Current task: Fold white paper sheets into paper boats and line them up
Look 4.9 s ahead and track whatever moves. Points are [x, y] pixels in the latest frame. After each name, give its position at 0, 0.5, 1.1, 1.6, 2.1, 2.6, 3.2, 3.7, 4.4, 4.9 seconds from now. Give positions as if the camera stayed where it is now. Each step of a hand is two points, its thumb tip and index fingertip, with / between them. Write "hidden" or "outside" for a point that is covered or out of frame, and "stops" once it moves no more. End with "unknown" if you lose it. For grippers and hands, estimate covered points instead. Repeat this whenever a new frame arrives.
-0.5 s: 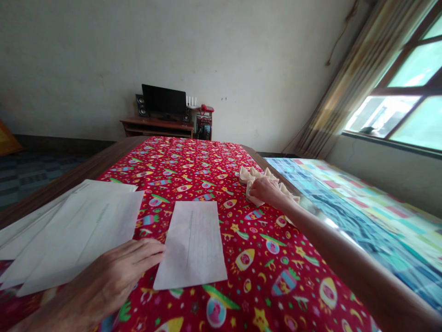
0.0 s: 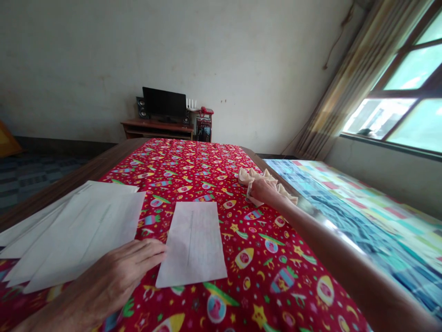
white paper sheet for folding: [193, 243] [193, 243] [194, 242] [195, 239] [198, 243] [198, 233] [197, 226] [203, 223] [197, 222] [198, 222]
left hand: [137, 264]/[169, 261] [135, 267]/[169, 262] [165, 312]/[187, 257] [165, 277]/[187, 259] [173, 276]/[194, 262] [173, 255]/[170, 264] [175, 231]/[171, 242] [198, 239]/[205, 219] [202, 249]/[212, 231] [201, 252]/[209, 231]

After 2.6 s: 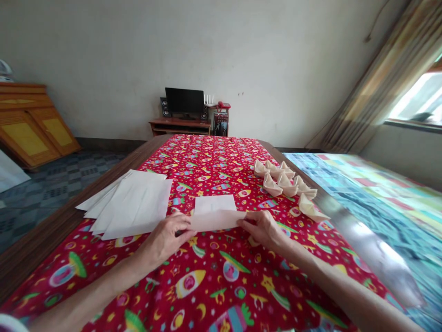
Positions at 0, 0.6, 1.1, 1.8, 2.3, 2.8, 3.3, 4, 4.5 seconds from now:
white paper sheet for folding: [215, 214] [215, 209] [220, 207] [215, 206] [215, 205] [216, 208] [216, 209] [218, 207] [221, 225]
left hand: [196, 229]/[193, 236] [197, 211]/[194, 220] [216, 218]/[222, 202] [219, 227]/[228, 214] [218, 230]/[226, 214] [198, 236]/[208, 218] [193, 231]/[204, 220] [202, 216]/[210, 211] [207, 239]/[217, 238]
right hand: [239, 221]/[245, 232] [233, 207]/[236, 214] [232, 205]/[236, 211] [234, 203]/[236, 206] [218, 242]/[217, 217] [233, 237]/[229, 221] [234, 229]/[229, 225] [226, 221]/[223, 223] [240, 235]/[234, 233]

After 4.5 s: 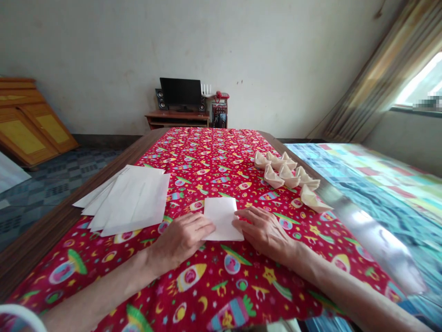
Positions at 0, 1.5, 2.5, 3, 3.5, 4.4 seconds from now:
white paper sheet for folding: [222, 219] [222, 207] [221, 210] [221, 210] [220, 210] [224, 203]
left hand: [208, 233]/[218, 231] [224, 233]/[235, 215] [198, 236]/[212, 221] [205, 212]/[206, 219] [203, 214]/[205, 218] [215, 225]/[218, 224]
right hand: [241, 228]/[235, 226] [236, 210]/[241, 214] [243, 238]/[234, 220] [236, 212]/[241, 214] [237, 215]/[240, 220] [231, 222]/[234, 227]

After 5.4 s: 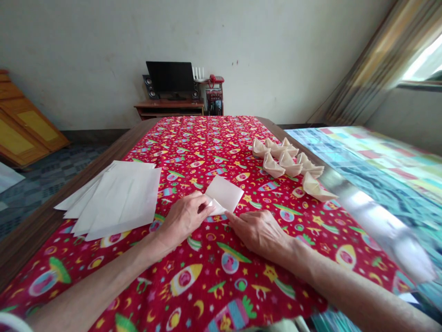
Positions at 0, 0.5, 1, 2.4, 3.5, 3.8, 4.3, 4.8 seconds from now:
white paper sheet for folding: [222, 196] [222, 197] [222, 196] [219, 199] [221, 206] [220, 205] [218, 203] [217, 201]
left hand: [212, 206]/[206, 211] [212, 205]/[205, 210] [211, 207]/[212, 194] [178, 228]/[202, 217] [202, 217]/[220, 211] [196, 222]/[218, 211] [197, 224]/[218, 211] [197, 229]/[220, 213]
right hand: [234, 225]/[230, 220] [234, 224]/[232, 223] [235, 224]/[231, 223] [234, 223]/[228, 217] [235, 230]/[225, 224] [231, 229]/[224, 229] [226, 208]/[230, 211] [225, 206]/[230, 210]

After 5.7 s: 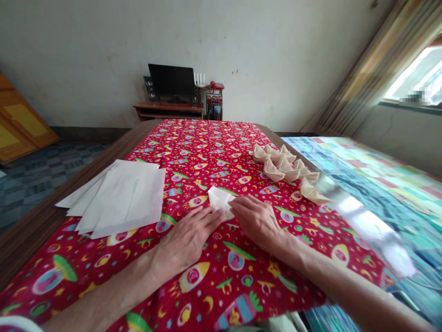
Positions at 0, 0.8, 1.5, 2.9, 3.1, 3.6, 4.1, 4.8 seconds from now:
left hand: [205, 230]/[227, 219] [204, 230]/[228, 217] [202, 232]/[225, 223] [220, 200]/[218, 184] [220, 200]/[218, 185] [220, 200]/[218, 181] [218, 199]/[217, 187] [218, 200]/[214, 187]
right hand: [234, 211]/[227, 209] [241, 233]/[234, 223] [242, 228]/[239, 232] [237, 189]/[236, 189] [238, 188]/[235, 188] [237, 194]/[234, 186] [232, 196]/[232, 186] [232, 196]/[238, 189]

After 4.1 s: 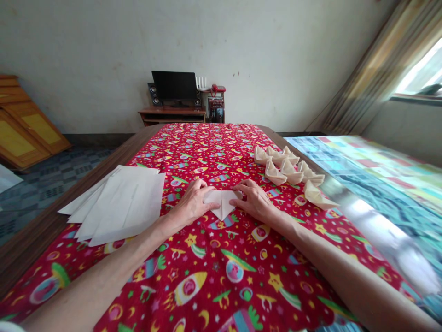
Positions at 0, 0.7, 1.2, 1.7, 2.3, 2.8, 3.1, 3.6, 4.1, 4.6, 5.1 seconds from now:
left hand: [218, 204]/[216, 191] [218, 205]/[214, 192] [217, 204]/[213, 192] [218, 207]/[221, 186] [212, 197]/[211, 195] [205, 196]/[205, 202] [202, 201]/[205, 206] [225, 223]/[230, 205] [219, 224]/[227, 208] [200, 209]/[208, 203] [213, 203]/[214, 186]
right hand: [232, 201]/[232, 190] [232, 201]/[238, 194] [232, 200]/[235, 190] [232, 199]/[233, 191] [234, 197]/[236, 201] [234, 198]/[238, 203] [237, 203]/[236, 206] [238, 206]/[236, 208] [236, 226]/[230, 205] [241, 214]/[236, 213] [233, 201]/[235, 186]

